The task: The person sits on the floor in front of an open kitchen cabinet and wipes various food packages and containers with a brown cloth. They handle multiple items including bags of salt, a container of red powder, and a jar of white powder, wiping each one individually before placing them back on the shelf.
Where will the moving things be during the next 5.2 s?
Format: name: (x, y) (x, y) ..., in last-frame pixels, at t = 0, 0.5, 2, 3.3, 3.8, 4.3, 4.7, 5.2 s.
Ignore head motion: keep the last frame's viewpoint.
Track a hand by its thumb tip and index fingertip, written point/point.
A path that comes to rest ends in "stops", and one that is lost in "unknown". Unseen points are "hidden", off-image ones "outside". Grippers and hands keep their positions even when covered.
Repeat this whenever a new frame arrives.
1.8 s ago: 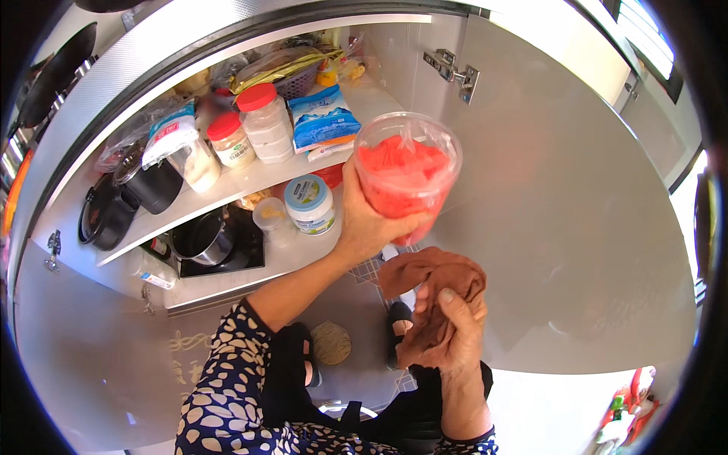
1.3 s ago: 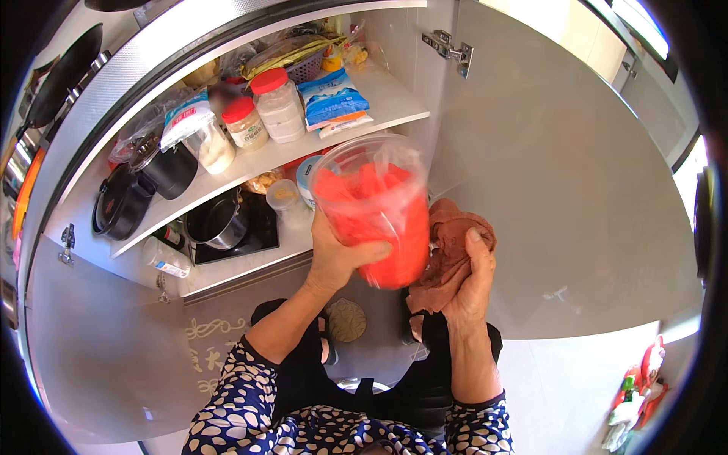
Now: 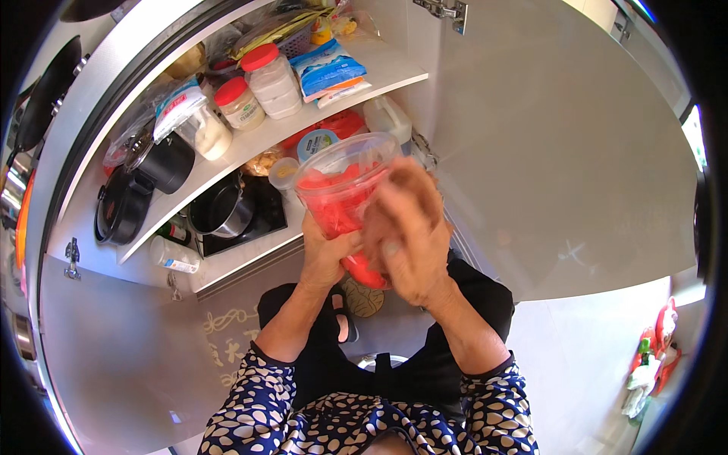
clear plastic tub with red contents: (348, 202) (369, 226) (390, 225) hidden (411, 244) (388, 235) (379, 246) (404, 232)
brown cloth: (398, 210) (429, 200) (424, 234) (391, 229) (452, 219) (374, 225) (384, 215) (446, 194)
left hand: (361, 230)/(344, 181) (353, 264)/(345, 192) (406, 273)/(368, 195) (415, 269)/(406, 213) (412, 288)/(389, 207) (407, 265)/(378, 198) (416, 263)/(387, 196) (411, 282)/(378, 199)
right hand: (378, 241)/(380, 185) (438, 162)/(411, 138) (422, 273)/(403, 235) (377, 264)/(368, 248) (446, 179)/(434, 178) (390, 274)/(374, 259) (385, 234)/(377, 214) (452, 164)/(439, 169)

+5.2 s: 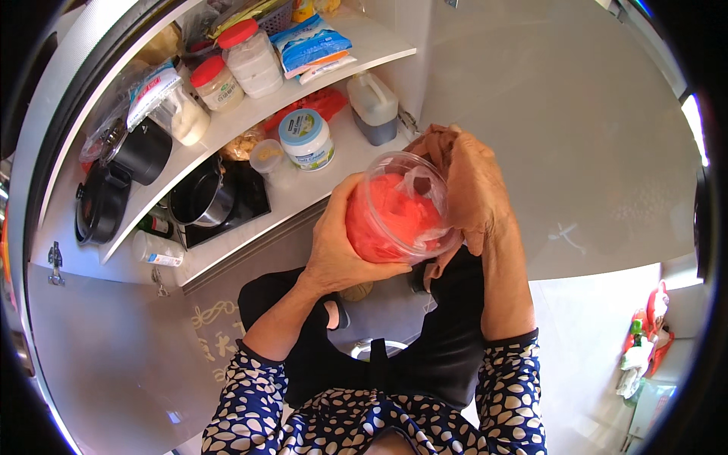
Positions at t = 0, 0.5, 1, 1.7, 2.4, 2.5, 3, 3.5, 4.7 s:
clear plastic tub with red contents: (398, 212) (342, 176) (342, 206) (333, 208) (323, 176) (333, 185) (302, 171) (317, 177) (359, 199)
brown cloth: (441, 171) (386, 210) (419, 214) (411, 222) (391, 200) (398, 200) (375, 207) (405, 179) (417, 195)
left hand: (407, 266)/(370, 176) (361, 205)/(319, 156) (304, 235)/(320, 170) (296, 242)/(315, 169) (346, 226)/(314, 157) (348, 238)/(320, 163) (278, 203)/(293, 151) (255, 211)/(284, 149) (356, 240)/(338, 161)
right hand: (448, 138)/(433, 144) (382, 204)/(409, 151) (409, 159)/(392, 131) (411, 174)/(393, 147) (384, 190)/(400, 123) (400, 163)/(399, 110) (376, 192)/(382, 148) (407, 150)/(377, 146) (399, 182)/(424, 125)

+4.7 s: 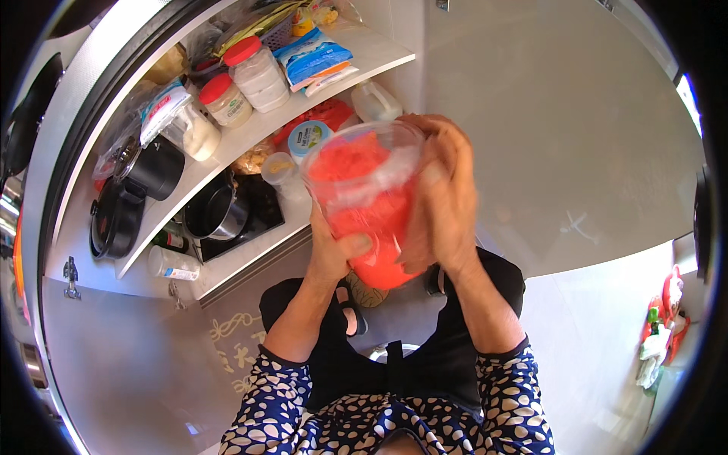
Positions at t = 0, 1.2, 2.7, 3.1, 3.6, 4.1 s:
clear plastic tub with red contents: (369, 202) (351, 178) (366, 219) (318, 186) (284, 163) (306, 171)
brown cloth: (423, 193) (423, 182) (435, 174) (410, 218) (355, 233) (379, 205)
left hand: (368, 241)/(346, 168) (388, 243)/(325, 162) (321, 256)/(337, 188) (251, 217)/(288, 170) (246, 194)/(262, 150) (260, 196)/(283, 153)
right hand: (405, 182)/(425, 127) (406, 185)/(427, 126) (441, 137)/(409, 123) (405, 167)/(376, 154) (350, 218)/(364, 180) (385, 163)/(360, 163)

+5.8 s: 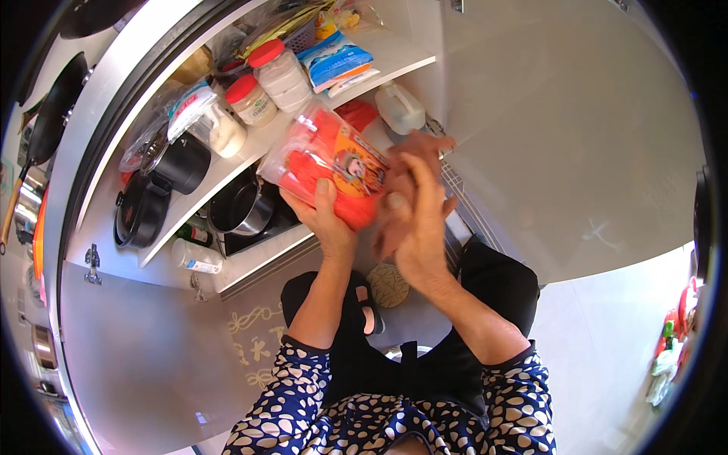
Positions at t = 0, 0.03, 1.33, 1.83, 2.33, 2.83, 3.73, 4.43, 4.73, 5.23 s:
clear plastic tub with red contents: (328, 165) (329, 164) (366, 197) (341, 192) (315, 176) (369, 212) (374, 198) (408, 202) (399, 233) (428, 241)
brown cloth: (407, 188) (402, 187) (423, 179) (416, 195) (403, 210) (434, 181) (429, 183) (454, 204) (424, 211) (455, 210)
left hand: (322, 178)/(291, 162) (327, 180)/(296, 162) (369, 250)/(344, 181) (297, 228)/(317, 183) (265, 207)/(289, 164) (300, 247)/(341, 179) (341, 211)/(359, 176) (425, 245)/(377, 166) (422, 261)/(401, 183) (427, 272)/(411, 196)
right hand: (397, 194)/(409, 158) (388, 198)/(402, 160) (434, 145)/(406, 121) (390, 164)/(377, 169) (392, 202)/(389, 166) (431, 140)/(393, 130) (428, 158)/(430, 153) (437, 183)/(435, 161) (407, 230)/(392, 215) (432, 170)/(427, 175)

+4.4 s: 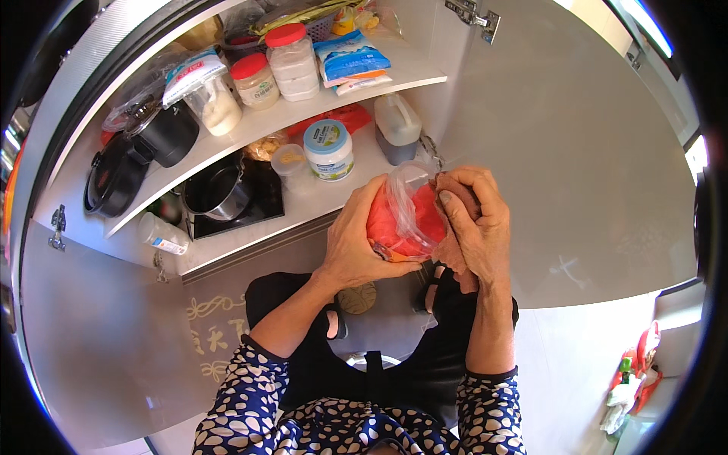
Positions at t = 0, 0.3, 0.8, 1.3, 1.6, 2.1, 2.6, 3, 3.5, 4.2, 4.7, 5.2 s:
clear plastic tub with red contents: (405, 216) (389, 245) (418, 257) (394, 220) (382, 245) (379, 198) (385, 212) (395, 211) (370, 194) (359, 217) (368, 180) (421, 111)
brown cloth: (455, 227) (427, 229) (448, 231) (434, 226) (400, 238) (422, 205) (448, 203) (449, 223) (430, 216) (431, 243) (408, 270) (427, 267)
left hand: (413, 260)/(380, 175) (407, 276)/(400, 197) (410, 287)/(409, 212) (406, 262)/(377, 184) (407, 273)/(395, 201) (399, 237)/(361, 177) (385, 264)/(361, 184) (380, 238)/(330, 164) (397, 259)/(334, 165) (357, 283)/(324, 196) (384, 208)/(330, 162) (444, 121)/(387, 81)
right hand: (442, 204)/(445, 183) (406, 246)/(396, 229) (434, 189)/(426, 193) (438, 206)/(438, 185) (401, 249)/(395, 213) (388, 245)/(387, 223) (419, 200)/(425, 159) (444, 183)/(416, 169) (433, 181)/(416, 166) (426, 201)/(400, 192) (430, 217)/(409, 216) (433, 248)/(413, 248)

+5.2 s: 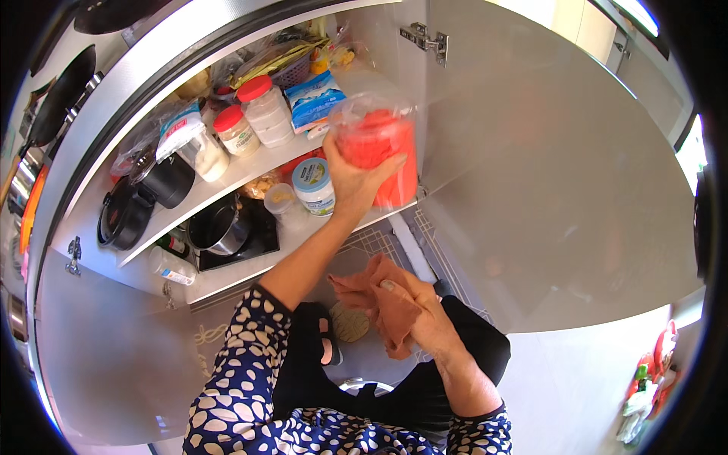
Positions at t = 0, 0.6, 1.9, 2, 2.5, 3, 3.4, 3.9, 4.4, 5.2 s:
clear plastic tub with red contents: (378, 150) (386, 78) (375, 71) stops
brown cloth: (381, 301) (382, 305) (355, 301) (354, 298) (333, 293) (334, 296) (358, 260) (371, 268) (267, 247) (249, 222)
white and teal salt bag with red logo: (180, 131) (180, 131) (180, 131) (180, 131) (184, 129) (168, 125) (264, 204) (317, 247) (287, 241) (259, 266)
left hand: (399, 158)/(346, 125) (416, 80)/(355, 69) (324, 186)/(322, 191) (288, 181)/(293, 194) (179, 123)/(188, 134) (158, 123)/(165, 124) (258, 219)/(258, 194) (304, 257)/(327, 230) (289, 270)/(292, 236) (284, 282)/(276, 236)
right hand: (382, 284)/(370, 283) (375, 292)/(366, 283) (351, 285)/(343, 278) (351, 280)/(343, 273) (329, 277)/(322, 272) (328, 281)/(322, 274) (364, 237)/(354, 229) (355, 251)/(362, 227) (283, 278)/(272, 237) (258, 249)/(245, 218)

